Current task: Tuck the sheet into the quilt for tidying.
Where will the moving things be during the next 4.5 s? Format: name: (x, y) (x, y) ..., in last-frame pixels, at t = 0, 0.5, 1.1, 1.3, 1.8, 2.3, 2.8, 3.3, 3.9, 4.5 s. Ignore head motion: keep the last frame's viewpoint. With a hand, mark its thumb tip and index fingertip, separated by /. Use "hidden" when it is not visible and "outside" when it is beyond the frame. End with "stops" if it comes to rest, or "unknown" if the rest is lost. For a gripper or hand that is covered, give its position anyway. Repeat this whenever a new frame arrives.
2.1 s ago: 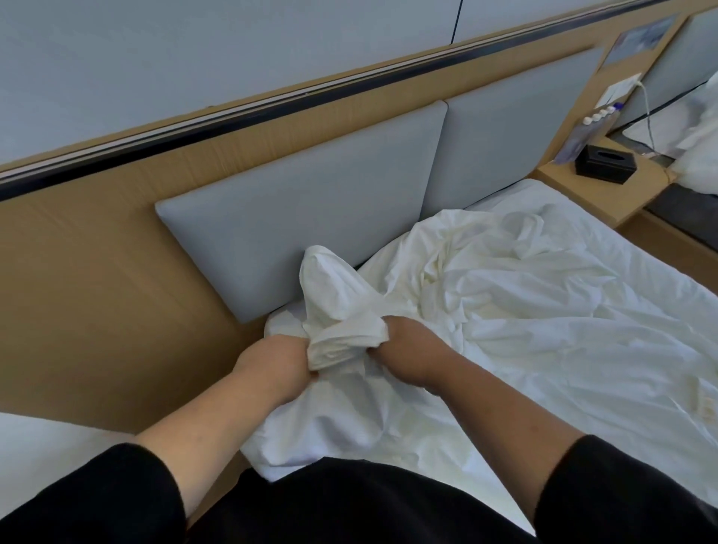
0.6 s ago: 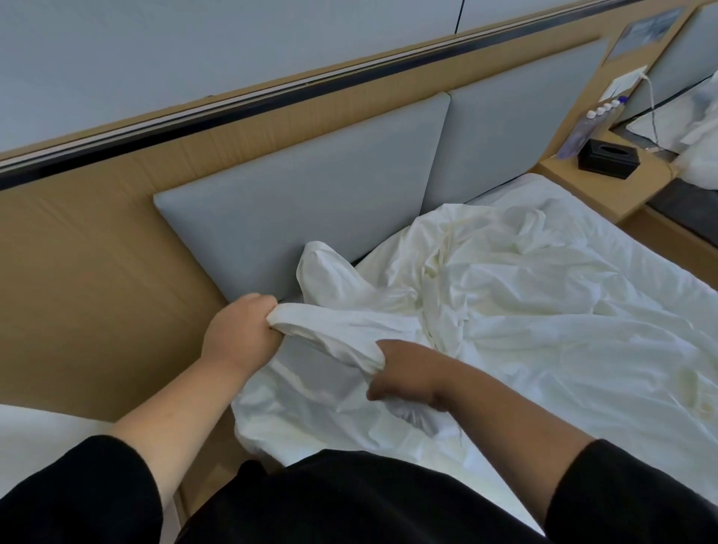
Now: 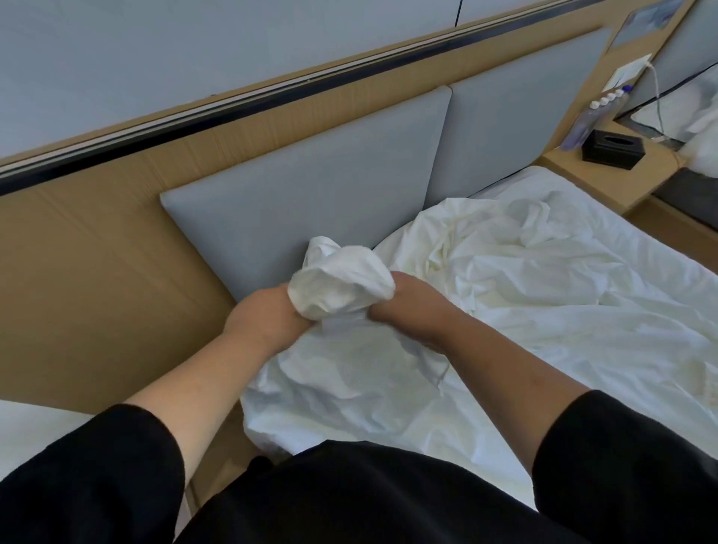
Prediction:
white duvet cover sheet: (460, 303) (470, 305) (472, 306) (472, 305) (465, 309) (462, 302) (470, 306) (474, 309) (465, 314) (458, 314)
left hand: (323, 309)/(306, 300) (302, 341)/(305, 299) (325, 290)/(328, 286) (348, 297)/(346, 287) (299, 286)/(298, 284) (311, 306)/(296, 318) (335, 355)/(324, 335) (354, 340)/(350, 305) (351, 333)/(349, 311) (320, 321)/(332, 308)
right hand: (365, 314)/(368, 299) (391, 306)/(384, 311) (392, 326)/(384, 319) (405, 309)/(400, 307) (350, 364)/(352, 336) (363, 309)/(361, 304) (393, 294)/(386, 284) (408, 304)/(406, 298) (390, 331)/(391, 330) (365, 362)/(369, 348)

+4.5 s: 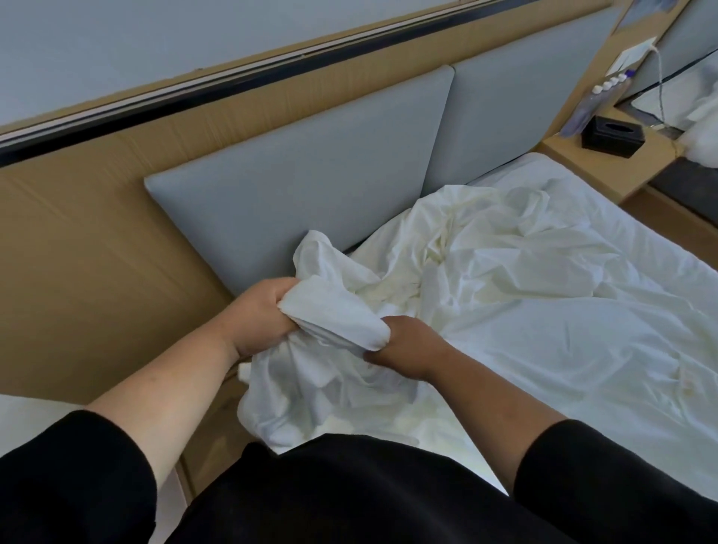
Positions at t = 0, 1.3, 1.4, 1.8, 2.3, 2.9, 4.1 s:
white duvet cover sheet: (460, 308) (455, 304) (453, 303) (449, 279) (442, 293) (448, 301) (431, 297)
left hand: (317, 316)/(330, 302) (305, 346)/(311, 333) (310, 342)/(323, 322) (289, 370)/(285, 356) (301, 376)/(309, 337) (326, 362)/(333, 325) (303, 347)/(297, 357)
right hand: (362, 356)/(367, 341) (369, 366)/(375, 353) (363, 331)/(370, 333) (356, 337)/(345, 322) (359, 321)/(350, 311) (372, 336)/(376, 328) (353, 398)/(343, 368)

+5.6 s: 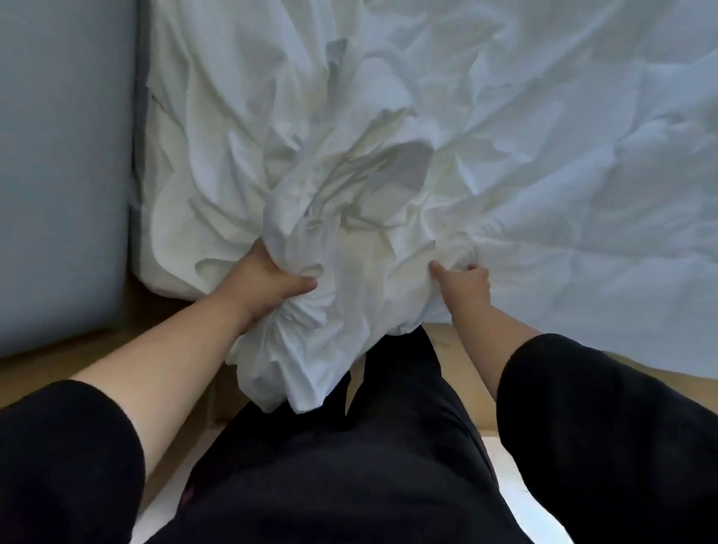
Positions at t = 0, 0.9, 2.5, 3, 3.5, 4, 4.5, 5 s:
white duvet cover sheet: (325, 179) (360, 175) (433, 85) (382, 28) (378, 391) outside (166, 162) (158, 185)
white padded quilt: (606, 213) (591, 239) outside outside outside hidden (452, 160) (381, 199)
left hand: (326, 276)/(296, 236) (395, 265)/(366, 246) (442, 250)/(390, 218) (314, 226)/(263, 220) (217, 207)/(227, 192) (305, 311)/(260, 262) outside (36, 321)/(9, 338)
right hand: (430, 262)/(462, 269) (401, 268)/(392, 269) (628, 218)/(590, 165) unknown

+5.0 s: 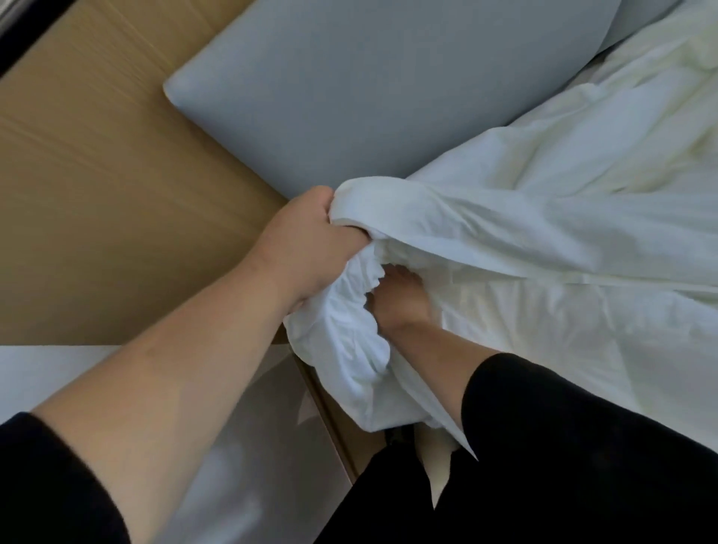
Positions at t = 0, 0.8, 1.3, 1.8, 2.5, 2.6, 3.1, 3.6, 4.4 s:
white duvet cover sheet: (505, 213) (536, 230) (505, 257) (526, 248) outside outside hidden outside outside
white padded quilt: (628, 359) outside (612, 354) (658, 428) hidden hidden hidden hidden hidden
left hand: (376, 222)/(357, 217) (442, 364)/(473, 340) (408, 295)/(401, 314) (464, 260)/(463, 260) unknown
right hand: (372, 291)/(374, 280) (549, 359)/(553, 339) (540, 364)/(569, 372) (519, 413)/(546, 410) unknown

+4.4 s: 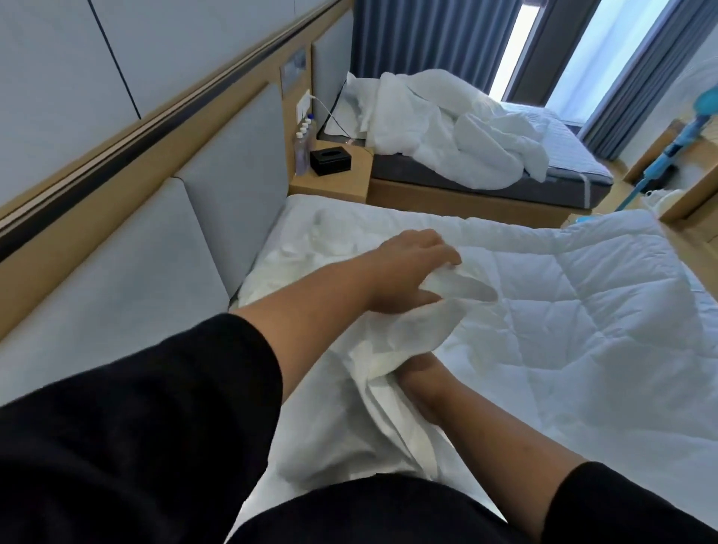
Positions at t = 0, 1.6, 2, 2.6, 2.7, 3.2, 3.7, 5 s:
white duvet cover sheet: (376, 337) (434, 339) (413, 340) (396, 340) (395, 343) (397, 334) (397, 337) (385, 335)
left hand: (443, 297)/(455, 266) (424, 321)/(435, 312) (373, 301)/(389, 313) (390, 373)/(373, 362) (387, 355)/(381, 355) (389, 345)/(379, 368) (369, 342)/(368, 363) (379, 326)/(367, 336)

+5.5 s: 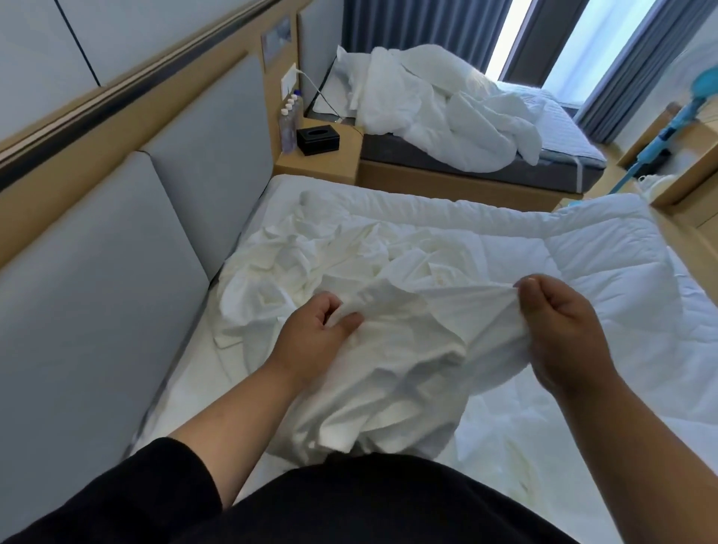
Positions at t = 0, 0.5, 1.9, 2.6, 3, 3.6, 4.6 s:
white duvet cover sheet: (370, 320) (392, 326) (372, 327) (355, 329) (333, 335) (351, 336) (358, 341)
left hand: (360, 313)/(345, 321) (387, 314)/(375, 336) (355, 338)/(358, 341) (332, 302)/(323, 342) (322, 369)/(329, 385) (302, 352)/(295, 377) (308, 360)/(323, 355)
right hand: (519, 276)/(509, 308) (435, 343)/(414, 354) (432, 388)/(439, 393) (337, 347)/(346, 354) (349, 336)/(349, 343) (424, 315)/(437, 328) (384, 309)/(383, 322)

